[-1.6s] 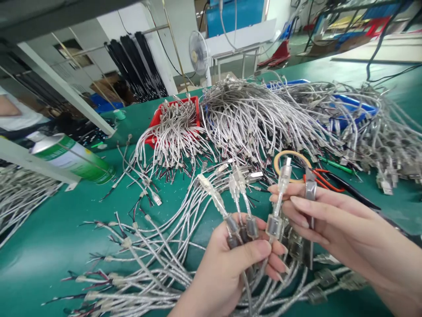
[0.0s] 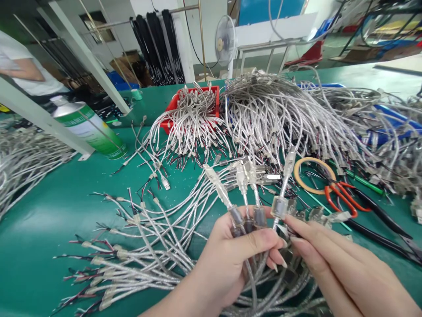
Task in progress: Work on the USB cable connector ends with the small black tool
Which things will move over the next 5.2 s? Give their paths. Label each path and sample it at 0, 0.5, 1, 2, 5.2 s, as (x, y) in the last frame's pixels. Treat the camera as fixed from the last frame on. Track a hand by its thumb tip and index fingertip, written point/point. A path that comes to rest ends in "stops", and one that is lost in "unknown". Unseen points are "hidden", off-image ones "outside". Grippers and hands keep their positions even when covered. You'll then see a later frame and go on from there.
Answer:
small flat metal blade tool: (291, 232) (292, 228) (295, 236) (302, 235) hidden
left hand: (282, 232)/(273, 216) (285, 233)/(275, 218) (287, 236)/(275, 220) (296, 252)/(272, 216) (299, 251)/(279, 220)
right hand: (298, 244)/(276, 210) (299, 244)/(286, 208) (295, 248)/(277, 214) (294, 246)/(282, 214) unknown

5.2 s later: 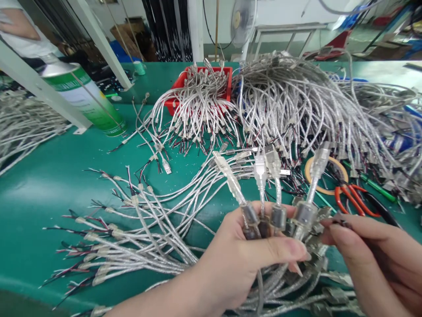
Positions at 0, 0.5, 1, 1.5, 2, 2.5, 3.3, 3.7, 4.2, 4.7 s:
bunch of silver USB cables: (272, 222) (272, 221) (267, 217) (262, 214) (263, 214) (264, 214) (267, 216) (256, 205) (265, 219) (266, 226)
small flat metal blade tool: hidden hidden hidden (315, 221) (315, 224) (314, 226) (331, 242) (284, 195) stops
black-handled cutting pliers: (380, 211) (380, 211) (380, 211) (380, 211) (380, 211) (380, 211) (380, 211) (360, 218) (338, 226) (317, 233)
left hand: (327, 256)/(296, 217) (322, 247)/(298, 218) (299, 230)/(285, 211) (290, 222)/(280, 211) (290, 223)/(282, 214) (293, 223)/(282, 213) (298, 229)/(290, 218) (294, 213)/(269, 205) (302, 230)/(279, 217) (310, 238)/(281, 223)

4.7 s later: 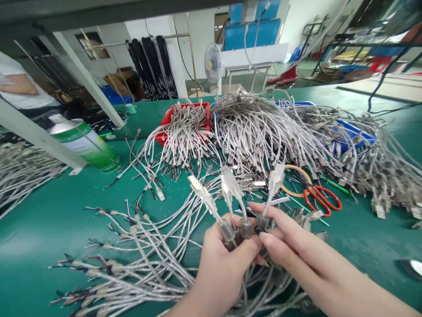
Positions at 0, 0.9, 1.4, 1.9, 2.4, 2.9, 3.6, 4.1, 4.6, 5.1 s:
bunch of silver USB cables: (243, 232) (256, 233) (245, 228) (250, 228) (260, 235) (251, 232) (252, 233) (256, 234) (266, 243) (268, 242)
black-handled cutting pliers: (264, 227) (293, 215) (270, 224) (285, 216) (305, 214) (267, 229) (272, 231) (303, 217) (309, 220) (316, 219)
left hand: (270, 234)/(254, 227) (278, 237)/(269, 233) (265, 230)/(256, 233) (275, 232)/(259, 234) (292, 250)/(279, 247) (280, 242)/(263, 237) (278, 236)/(266, 233) (280, 239)/(273, 237) (295, 253)/(291, 270) (293, 260)/(285, 250)
right hand: (268, 230)/(253, 207) (276, 206)/(271, 218) (266, 223)/(262, 233) (273, 221)/(274, 235) (279, 216)/(281, 225) (271, 237)/(258, 220) (273, 235)/(256, 217) (290, 219)/(265, 212) (285, 221)/(282, 242) (287, 217)/(295, 235)

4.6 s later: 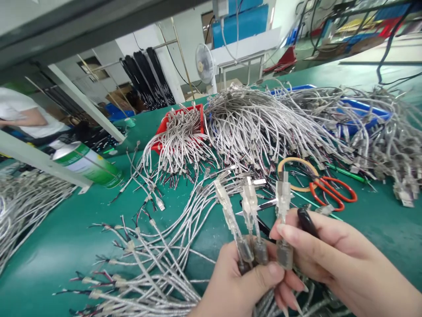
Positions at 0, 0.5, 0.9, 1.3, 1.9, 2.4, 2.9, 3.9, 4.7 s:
bunch of silver USB cables: (260, 254) (262, 252) (257, 250) (247, 249) (255, 254) (261, 260) (265, 262) (264, 261) (268, 263)
black-handled cutting pliers: (303, 225) (308, 225) (307, 226) (319, 216) (300, 226) (303, 224) (307, 225) (302, 222) (313, 222)
left hand: (290, 266)/(293, 282) (289, 274)/(284, 259) (269, 257)/(269, 241) (279, 263)/(258, 242) (286, 274)/(266, 254) (293, 271)/(277, 263) (296, 276)/(293, 275) (307, 284)/(286, 272) (302, 276)/(292, 275)
right hand: (277, 228)/(279, 251) (277, 224)/(291, 243) (282, 227)/(284, 234) (287, 214)/(312, 235) (276, 230)/(264, 231) (278, 228)/(274, 233) (281, 227)/(290, 240) (278, 221)/(286, 235) (279, 225)/(302, 239)

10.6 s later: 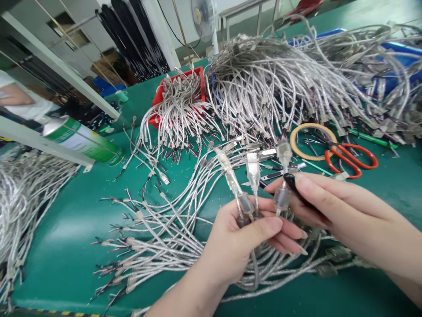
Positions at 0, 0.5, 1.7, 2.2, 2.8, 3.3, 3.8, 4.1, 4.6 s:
bunch of silver USB cables: (256, 208) (227, 193) (238, 200) (239, 200) (240, 202) (241, 201) (238, 201) (237, 204) (244, 206)
small flat metal blade tool: (276, 175) (276, 175) (300, 172) (274, 207) (276, 203) (282, 204) (293, 194) (289, 210) (285, 213)
black-handled cutting pliers: (298, 192) (347, 157) (342, 169) stops
left hand: (289, 218)/(281, 211) (249, 186)/(244, 181) (266, 199)/(255, 194) (264, 202)/(255, 193) (267, 202)/(259, 194) (265, 204)/(258, 195) (263, 202)/(255, 196) (279, 223)/(252, 198) (293, 233)/(258, 203)
right hand: (295, 176)/(296, 211) (339, 160)/(347, 168) (304, 180)/(279, 168) (281, 215)/(264, 196) (289, 209)/(268, 198) (287, 211)/(270, 202) (293, 208)/(277, 197) (287, 220)/(270, 205) (297, 228)/(277, 211)

